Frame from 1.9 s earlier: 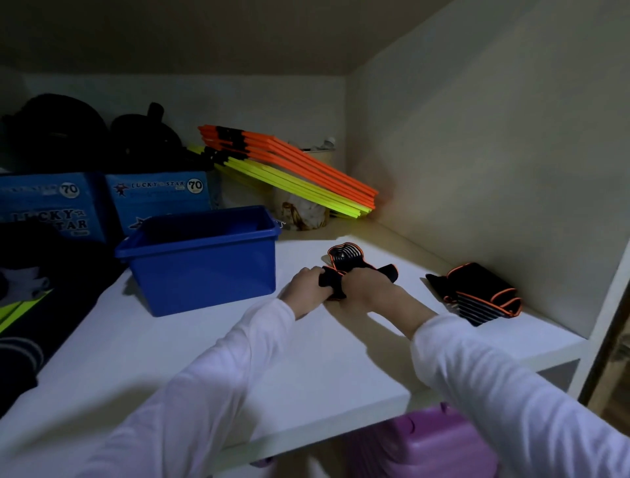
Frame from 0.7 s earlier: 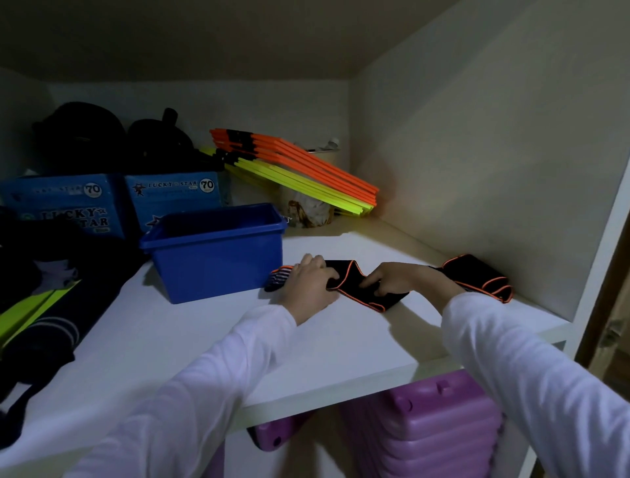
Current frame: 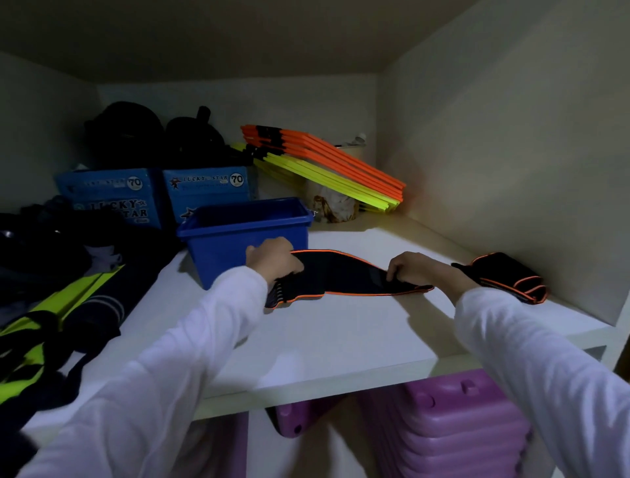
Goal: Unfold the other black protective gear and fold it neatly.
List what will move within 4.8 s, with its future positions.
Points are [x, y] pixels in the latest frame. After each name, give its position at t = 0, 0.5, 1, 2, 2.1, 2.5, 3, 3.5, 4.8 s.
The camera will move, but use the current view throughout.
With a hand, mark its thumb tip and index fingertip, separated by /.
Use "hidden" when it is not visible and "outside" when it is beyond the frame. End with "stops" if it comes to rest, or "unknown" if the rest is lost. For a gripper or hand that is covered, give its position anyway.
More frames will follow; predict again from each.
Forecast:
black wrist wrap with orange trim: [340, 274] [289, 302] [289, 300] [317, 288] [267, 296] stops
black wrist wrap with orange trim: [506, 276] [506, 276] [506, 276] [506, 276] [506, 276] [489, 279] [488, 283] [480, 291] [382, 295]
left hand: [292, 269]/[288, 269] [216, 304]/[217, 298] [267, 300]/[245, 308] [314, 264]/[307, 268] [353, 258]/[348, 262] [432, 282]/[425, 276] [430, 288]/[421, 290] [431, 284]/[425, 277] [326, 288]/[341, 286]
right hand: [402, 275]/[388, 284] [357, 289]/[348, 287] [337, 288]/[346, 285] [381, 264]/[384, 255] [416, 256]/[418, 249] [493, 266]/[505, 255] [488, 276]/[499, 271] [471, 277]/[498, 289] [408, 280]/[402, 276]

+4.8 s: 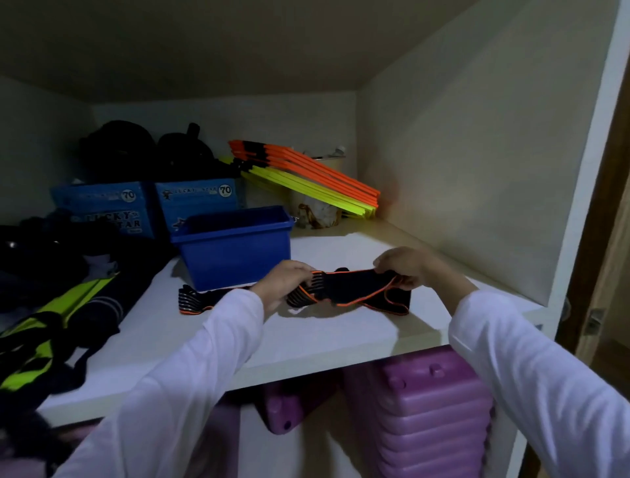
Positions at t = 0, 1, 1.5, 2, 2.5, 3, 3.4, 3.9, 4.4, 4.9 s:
black wrist wrap with orange trim: [352, 288] [311, 307] [304, 292] [309, 305] [294, 295] [265, 299] [274, 319] [278, 317] [276, 310] [272, 272]
left hand: [305, 284]/[318, 282] [239, 312]/[256, 308] [226, 302]/[240, 298] [198, 306]/[213, 300] [186, 305]/[202, 297] [166, 314]/[180, 313] [192, 322]/[178, 334] [216, 336]/[203, 320] [208, 316]/[212, 305] [193, 284]/[191, 275]
right hand: [377, 275]/[372, 272] [363, 288]/[367, 283] [347, 250]/[365, 270] [361, 290]/[364, 293] [369, 274]/[363, 276] [358, 286]/[359, 290] [348, 300]/[372, 304] [349, 306]/[366, 303] [352, 301]/[357, 296] [343, 257]/[352, 253]

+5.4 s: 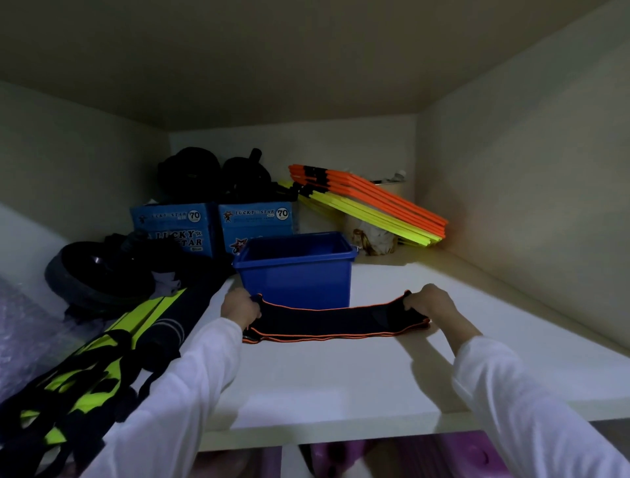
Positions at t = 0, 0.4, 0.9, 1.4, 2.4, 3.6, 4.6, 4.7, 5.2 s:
black wrist wrap with orange trim: [333, 337] [333, 337] [334, 333] [373, 338] [466, 333] [415, 331] [410, 327] [410, 324] [410, 314]
black wrist wrap with orange trim: [333, 321] [334, 323] [332, 321] [364, 324] [454, 333] [404, 318] [403, 315] [403, 314] [404, 309]
left hand: [254, 312]/[248, 293] [246, 312]/[242, 300] [282, 312]/[278, 308] [330, 317]/[320, 316] [416, 306]/[405, 296] [403, 352]/[399, 343] [394, 327]/[398, 336] [394, 322]/[395, 336] [392, 322]/[381, 336]
right hand: [407, 304]/[417, 306] [407, 310]/[417, 311] [406, 311]/[407, 314] [452, 322]/[461, 320] [501, 365]/[536, 367] [422, 345]/[425, 334] [421, 331]/[417, 331] [419, 326]/[416, 331] [415, 324]/[437, 333]

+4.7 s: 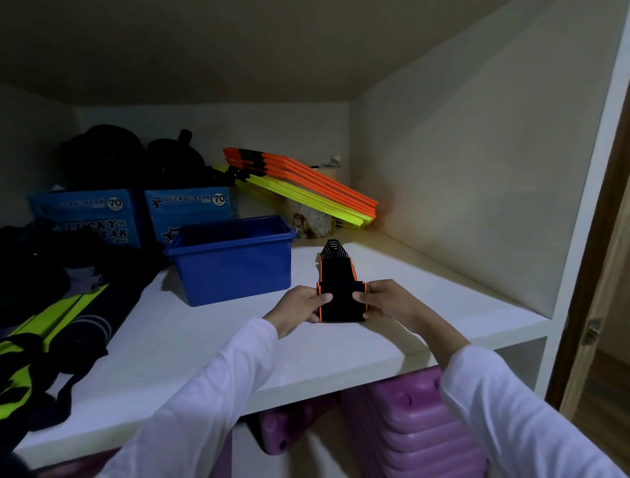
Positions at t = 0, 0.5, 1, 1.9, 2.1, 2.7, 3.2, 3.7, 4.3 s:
black wrist wrap with orange trim: [339, 288] [339, 284] [339, 283] [339, 287] [340, 294] [339, 296] [340, 293] [342, 300] [335, 296]
black wrist wrap with orange trim: [339, 286] [339, 282] [339, 281] [339, 286] [340, 293] [339, 295] [340, 292] [343, 299] [335, 295]
left hand: [331, 294]/[331, 306] [330, 295]/[320, 308] [331, 293]/[331, 294] [326, 297]/[325, 305] [324, 296]/[324, 309] [328, 301]/[323, 308] [337, 299]/[336, 293] [337, 296]/[332, 289] [334, 285]/[329, 298]
right hand: [352, 295]/[350, 300] [350, 295]/[368, 300] [353, 292]/[351, 287] [344, 296]/[352, 304] [345, 296]/[362, 308] [350, 298]/[350, 288] [345, 324]/[337, 292] [342, 286]/[349, 292] [336, 305]/[336, 286]

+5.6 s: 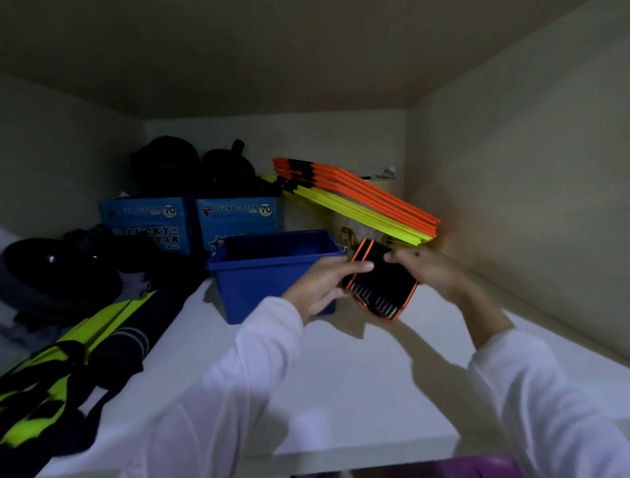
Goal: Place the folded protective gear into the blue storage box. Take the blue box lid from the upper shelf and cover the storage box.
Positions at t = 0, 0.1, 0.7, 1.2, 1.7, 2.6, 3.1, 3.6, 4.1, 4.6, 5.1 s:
black wrist wrap with orange trim: [380, 283] [366, 258] [288, 218] hidden hidden hidden hidden hidden hidden hidden hidden
black wrist wrap with orange trim: [381, 279] [367, 254] [288, 216] hidden hidden hidden hidden hidden hidden hidden hidden
left hand: [369, 267]/[373, 266] [353, 240]/[354, 238] [270, 207]/[266, 215] [220, 237]/[216, 238] [217, 239]/[215, 244] [218, 238]/[215, 242] [221, 234]/[226, 244] [230, 135]/[243, 129] outside outside outside
right hand: [378, 256]/[385, 270] [366, 227]/[364, 239] [287, 201]/[292, 210] [296, 259]/[307, 256] [294, 261]/[301, 274] [308, 254]/[313, 256] [312, 238]/[320, 247] [375, 143]/[369, 167] outside outside outside

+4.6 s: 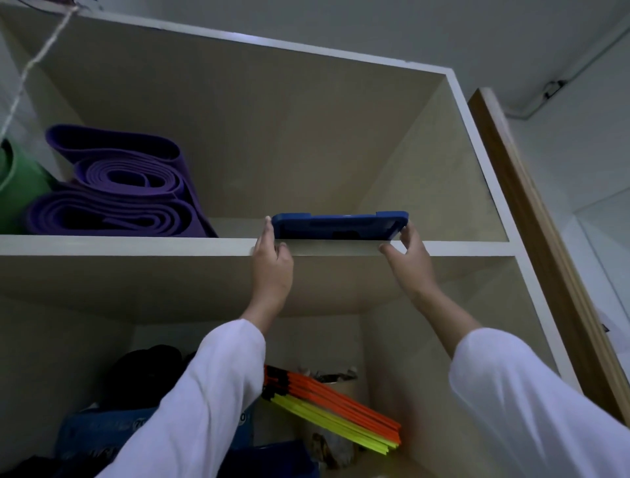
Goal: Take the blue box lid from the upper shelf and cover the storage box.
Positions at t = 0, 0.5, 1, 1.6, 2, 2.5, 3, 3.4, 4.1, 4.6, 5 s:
blue box lid with black handle: [339, 226] [338, 227] [349, 212] [378, 293] [360, 433] [329, 461] [267, 429] [257, 446] [244, 455] [247, 469] [255, 468]
left hand: [280, 242]/[265, 214] [280, 245]/[266, 219] [276, 217]/[260, 189] [279, 264]/[276, 235] [291, 365]/[297, 355] [304, 386]/[306, 378] [221, 394]/[219, 392] [199, 444]/[200, 440] [178, 443]/[174, 445] [185, 470]/[182, 466] [197, 459]/[188, 460]
right hand: [385, 243]/[391, 215] [379, 248]/[395, 217] [406, 213]/[426, 196] [469, 262]/[476, 246] [406, 357]/[407, 339] [343, 373]/[343, 359] [322, 418]/[325, 430] [308, 434]/[313, 445] [300, 444]/[304, 453] [302, 447]/[308, 456] [314, 451]/[316, 456]

